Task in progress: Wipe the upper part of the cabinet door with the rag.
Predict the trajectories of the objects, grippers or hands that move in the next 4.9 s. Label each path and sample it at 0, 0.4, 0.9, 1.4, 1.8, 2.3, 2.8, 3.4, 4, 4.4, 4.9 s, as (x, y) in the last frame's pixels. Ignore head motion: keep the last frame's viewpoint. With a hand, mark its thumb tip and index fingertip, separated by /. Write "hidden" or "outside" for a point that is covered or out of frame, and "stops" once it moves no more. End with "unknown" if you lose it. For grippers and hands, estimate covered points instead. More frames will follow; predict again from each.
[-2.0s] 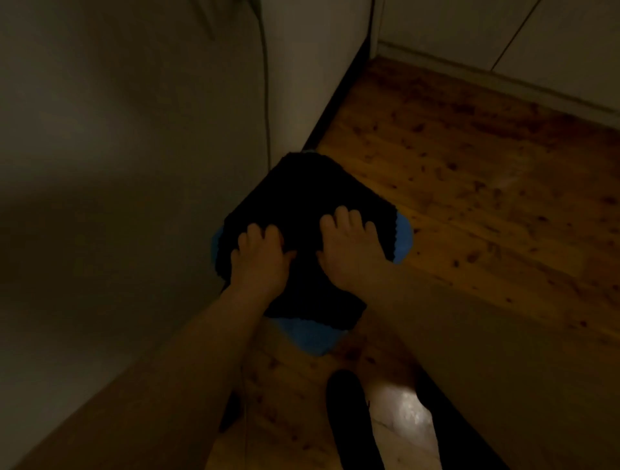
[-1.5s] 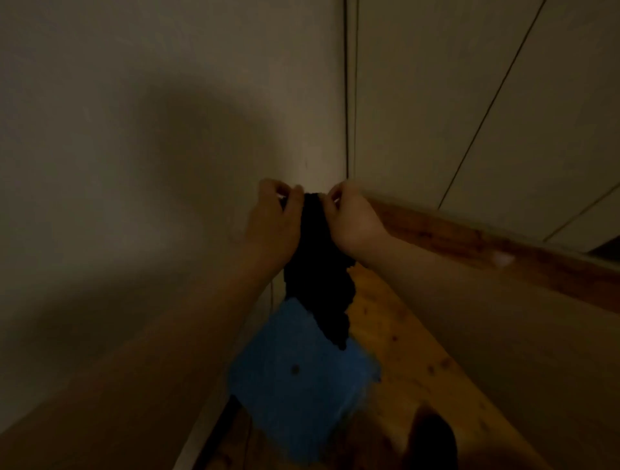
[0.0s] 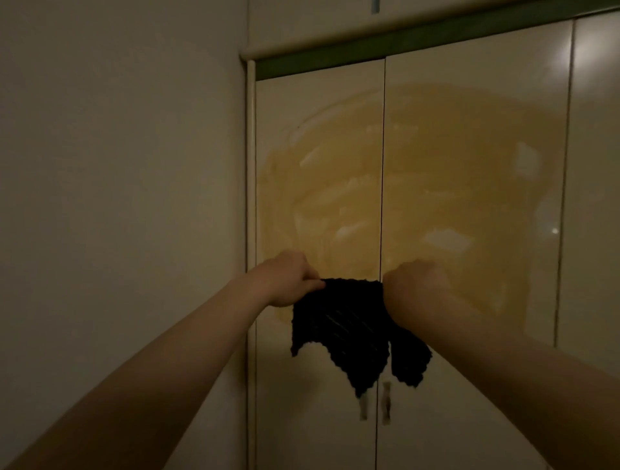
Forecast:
black rag with scalloped edges: (356, 328) (320, 265) (323, 230) (318, 221) (301, 180) (277, 160) (284, 172) (280, 165) (277, 150) (280, 170) (306, 151)
left hand: (326, 279)/(322, 284) (319, 217)/(320, 221) (326, 201)/(328, 212) (313, 196)/(310, 200) (292, 144)/(296, 134) (279, 148)/(272, 137) (285, 163)/(285, 142) (283, 147)/(271, 128) (281, 133)/(272, 113) (285, 159)/(275, 138) (309, 135)/(298, 114)
right hand: (399, 292)/(401, 300) (356, 229)/(355, 230) (343, 200)/(341, 204) (347, 191)/(346, 197) (323, 144)/(320, 130) (301, 145)/(302, 145) (296, 164)/(299, 155) (289, 148)/(293, 130) (286, 130)/(297, 111) (291, 149)/(303, 132) (317, 132)/(329, 113)

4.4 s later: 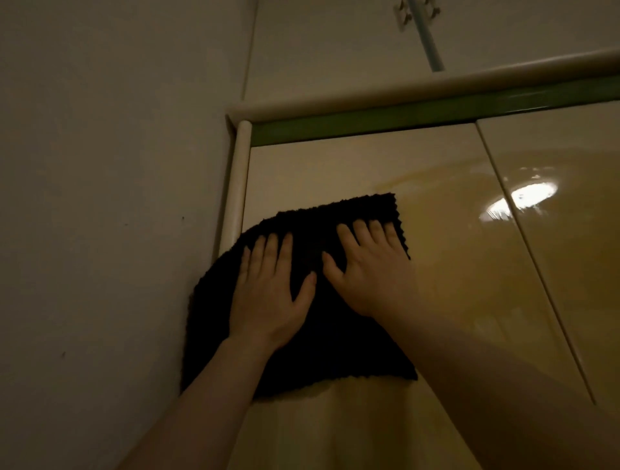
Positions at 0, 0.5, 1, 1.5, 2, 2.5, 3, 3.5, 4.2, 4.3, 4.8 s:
black rag with scalloped edges: (308, 298) (363, 259) (432, 319) (456, 220) (552, 286) (564, 249) (487, 232) outside outside outside outside
left hand: (310, 273)/(285, 231) (365, 226)/(335, 191) (444, 279)/(405, 235) (465, 187)/(424, 158) (563, 246)/(503, 208) (580, 208)/(521, 170) (502, 191)/(446, 168) outside/(611, 137) outside outside outside
right hand: (326, 254)/(343, 224) (383, 220)/(393, 193) (459, 270)/(469, 251) (480, 178)/(482, 159) (581, 235)/(567, 210) (604, 201)/(589, 173) (520, 194)/(512, 168) outside outside outside outside

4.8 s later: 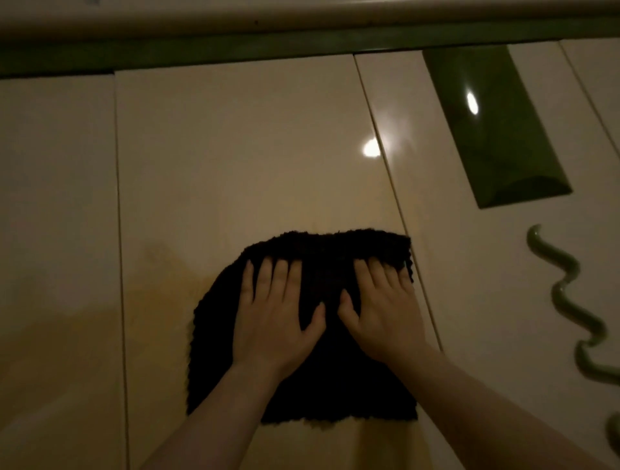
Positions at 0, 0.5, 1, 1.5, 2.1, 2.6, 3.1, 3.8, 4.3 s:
black rag with scalloped edges: (315, 328) (276, 237) (259, 325) (160, 283) (83, 364) (25, 330) outside outside outside
left hand: (319, 302)/(289, 267) (279, 217)/(255, 176) (263, 295)/(240, 253) (151, 254)/(121, 217) (76, 330)/(57, 295) (6, 302)/outside outside outside outside
right hand: (345, 289)/(357, 257) (306, 206)/(320, 179) (291, 289)/(309, 264) (183, 247)/(204, 218) (119, 313)/(147, 284) (53, 284)/(90, 251) outside/(11, 303) outside outside

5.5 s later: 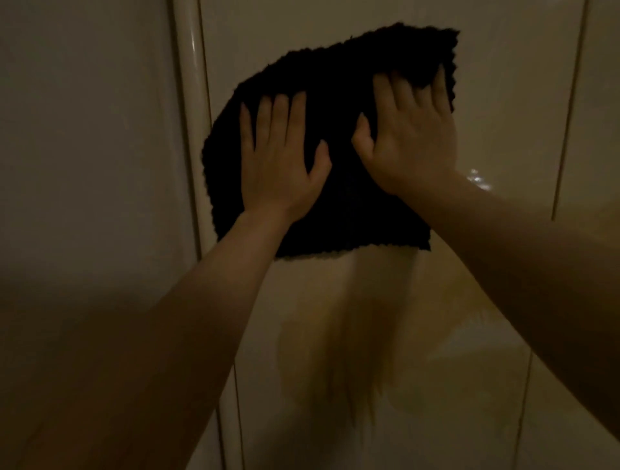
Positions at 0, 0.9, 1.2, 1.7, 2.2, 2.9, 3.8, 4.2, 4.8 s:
black rag with scalloped edges: (331, 150) (391, 156) (434, 166) (566, 176) outside outside (381, 227) (326, 238) (319, 366)
left hand: (319, 140)/(293, 95) (396, 129)/(365, 91) (448, 133)/(410, 99) (579, 143)/(531, 108) outside outside (372, 218)/(342, 182) (316, 232)/(294, 198) (313, 352)/(296, 319)
right hand: (365, 112)/(386, 66) (443, 115)/(468, 61) (497, 121)/(522, 74) outside outside outside (407, 196)/(423, 164) (347, 210)/(365, 182) (340, 346)/(346, 318)

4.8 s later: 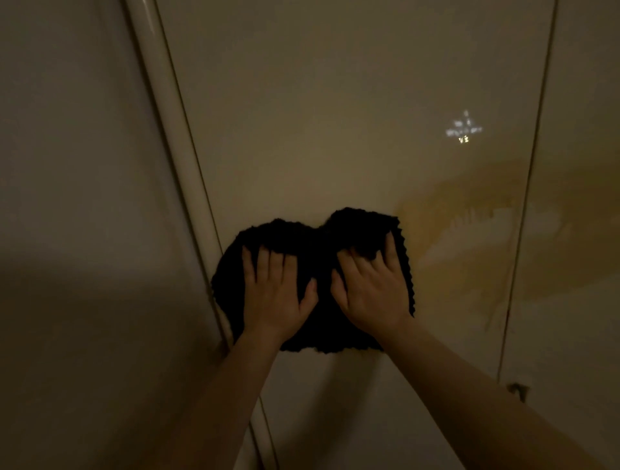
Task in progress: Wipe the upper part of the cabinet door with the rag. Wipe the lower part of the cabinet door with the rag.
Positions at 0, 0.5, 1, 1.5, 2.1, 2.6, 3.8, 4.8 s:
black rag with scalloped edges: (316, 285) (320, 291) (363, 353) (325, 344) (305, 343) (294, 352) (346, 313) (332, 291)
left hand: (309, 274)/(288, 246) (311, 282)/(301, 262) (328, 269)/(303, 246) (315, 239)/(320, 251) (270, 226)/(291, 230) (237, 224)/(265, 228) (242, 264)/(250, 282) (298, 291)/(282, 272)
right hand: (333, 262)/(337, 236) (340, 271)/(343, 252) (337, 261)/(325, 266) (365, 291)/(380, 275) (334, 353)/(332, 361) (348, 342)/(336, 357) (430, 261)/(439, 271) (372, 291)/(387, 266)

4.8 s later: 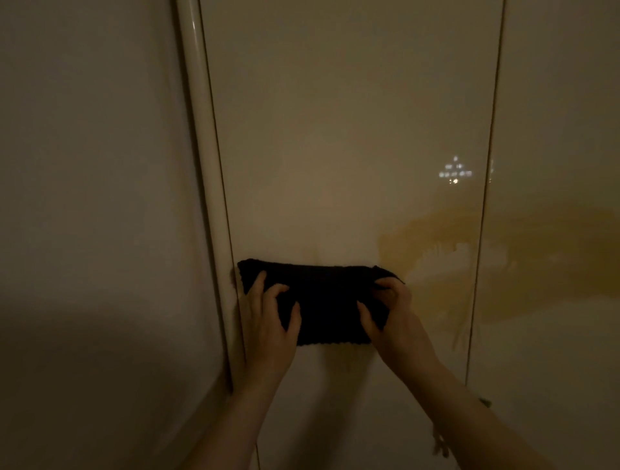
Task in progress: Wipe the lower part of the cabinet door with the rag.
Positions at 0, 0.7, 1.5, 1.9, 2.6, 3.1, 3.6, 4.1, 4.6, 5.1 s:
black rag with scalloped edges: (325, 302) (324, 234) (341, 337) (386, 341) (440, 262) (482, 343) (539, 202) (576, 297) outside (616, 285)
left hand: (296, 301)/(283, 285) (313, 213)/(292, 182) (329, 329)/(304, 299) (376, 335)/(356, 301) (430, 256)/(422, 214) (476, 334)/(467, 298) (529, 195)/(525, 150) (571, 292)/(556, 253) (611, 183)/(602, 138) (602, 280)/(593, 240)
right hand: (357, 303)/(370, 282) (332, 230)/(341, 202) (350, 344)/(341, 311) (392, 344)/(382, 311) (444, 266)/(452, 228) (486, 340)/(476, 316) (547, 203)/(553, 170) (583, 294)/(571, 265) outside outside

